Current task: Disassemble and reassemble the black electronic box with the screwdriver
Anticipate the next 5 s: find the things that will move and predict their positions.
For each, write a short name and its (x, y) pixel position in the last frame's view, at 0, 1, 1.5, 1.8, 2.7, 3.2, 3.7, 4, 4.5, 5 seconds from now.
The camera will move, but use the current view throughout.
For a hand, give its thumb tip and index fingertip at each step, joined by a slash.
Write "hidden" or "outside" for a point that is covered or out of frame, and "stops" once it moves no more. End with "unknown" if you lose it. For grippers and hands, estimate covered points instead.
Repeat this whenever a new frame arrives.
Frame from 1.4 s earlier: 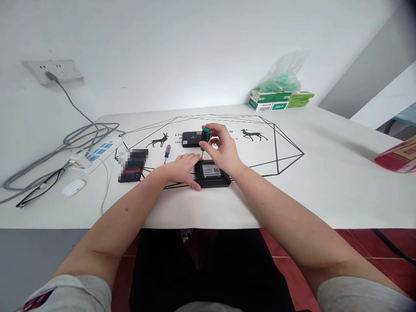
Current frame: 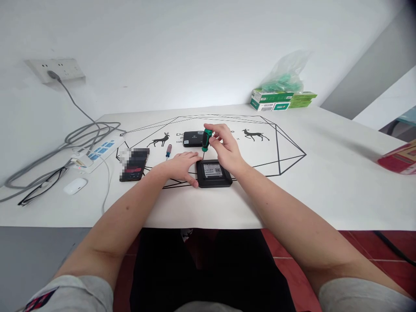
right hand: (209, 136)/(201, 127) (209, 137)/(203, 127) (212, 134)/(204, 126) (202, 141)/(205, 130) (204, 138)/(205, 128) (209, 133)/(202, 128) (207, 136)/(205, 129) (201, 141)/(206, 130) stops

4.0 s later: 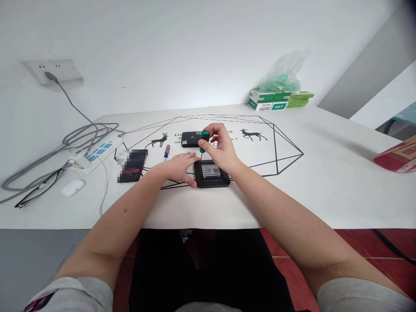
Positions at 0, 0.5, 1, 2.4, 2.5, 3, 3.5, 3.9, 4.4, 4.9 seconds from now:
green and black screwdriver: (204, 143) (203, 142) (202, 141) hidden hidden (239, 151) stops
black electronic box: (212, 173) (212, 174) (212, 173) (208, 161) (206, 151) (199, 146) (218, 152) (219, 154) (218, 154) (219, 145)
left hand: (196, 187)/(201, 159) (197, 187)/(200, 159) (197, 186)/(200, 159) (208, 176)/(208, 141) (206, 168)/(198, 131) (205, 165)/(187, 129) (204, 170)/(198, 152) stops
right hand: (199, 141)/(204, 131) (200, 139)/(201, 130) (201, 139)/(197, 128) (216, 135)/(216, 144) (215, 127)/(203, 145) (202, 157)/(196, 135) (213, 157)/(205, 148) (211, 164)/(207, 149) (219, 165)/(207, 149) (221, 153)/(210, 143)

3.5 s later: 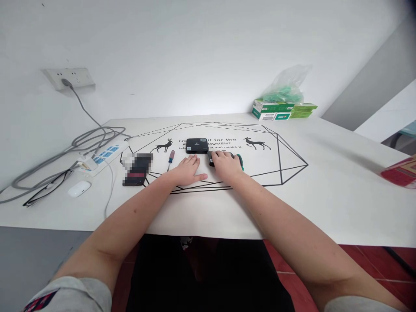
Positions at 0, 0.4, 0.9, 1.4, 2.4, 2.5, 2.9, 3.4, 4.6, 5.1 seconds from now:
black electronic box: (222, 159) (223, 161) (221, 162) (222, 152) (219, 145) stops
black electronic box: (197, 146) (197, 146) (197, 146) (197, 146) (197, 146) (197, 146) (197, 146) (195, 145) (199, 173) (200, 156)
left hand: (207, 176)/(201, 158) (207, 176)/(201, 159) (206, 176)/(201, 160) (206, 175)/(200, 160) (192, 160)/(179, 150) (192, 160)/(179, 150) (189, 158)/(178, 150) (181, 153)/(172, 147) (180, 145)/(183, 147) (197, 152)/(201, 145)
right hand: (217, 164)/(209, 154) (214, 170)/(210, 155) (222, 172)/(211, 155) (224, 160)/(214, 150) (218, 154)/(208, 144) (217, 153)/(207, 145) (217, 153)/(206, 146) (184, 152)/(184, 145) (185, 194)/(182, 170) (196, 161)/(198, 138)

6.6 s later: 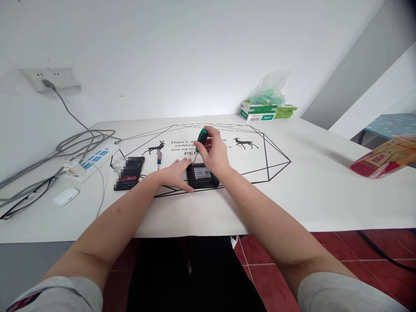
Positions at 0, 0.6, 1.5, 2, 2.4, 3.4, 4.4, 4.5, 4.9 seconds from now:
green and black screwdriver: (202, 140) (199, 141) (195, 146) (194, 148) (198, 146) stops
right hand: (194, 143)/(201, 128) (192, 144)/(196, 129) (197, 137)/(191, 133) (199, 140)/(191, 139) (195, 142)/(193, 134) stops

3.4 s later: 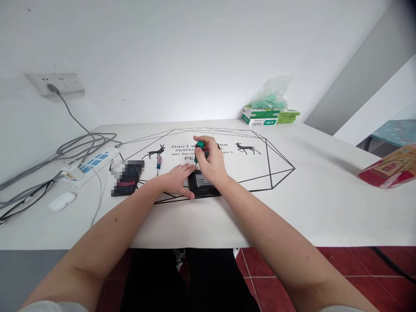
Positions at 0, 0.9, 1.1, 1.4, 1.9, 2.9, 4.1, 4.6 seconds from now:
green and black screwdriver: (199, 153) (199, 151) (198, 151) (196, 151) (197, 150) (204, 147) (194, 161) (196, 162)
left hand: (196, 200)/(198, 168) (197, 201)/(196, 165) (196, 201)/(194, 164) (196, 200)/(194, 165) (194, 199)/(194, 164) (196, 174)/(194, 172) (198, 201)/(203, 171) (196, 198)/(201, 173)
right hand: (197, 149)/(195, 139) (194, 150)/(195, 139) (201, 149)/(194, 139) (200, 148)/(193, 141) (197, 151)/(194, 137) (200, 147)/(206, 132) (190, 162)/(189, 151) (186, 160)/(192, 154)

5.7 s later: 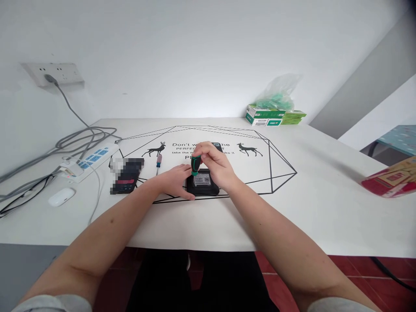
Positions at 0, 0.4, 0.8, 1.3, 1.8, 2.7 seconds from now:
right hand: (200, 154)/(192, 158) (193, 159)/(198, 157) (195, 157)/(193, 152) (196, 159)/(198, 158) (201, 155)/(192, 155) (202, 156)/(194, 152)

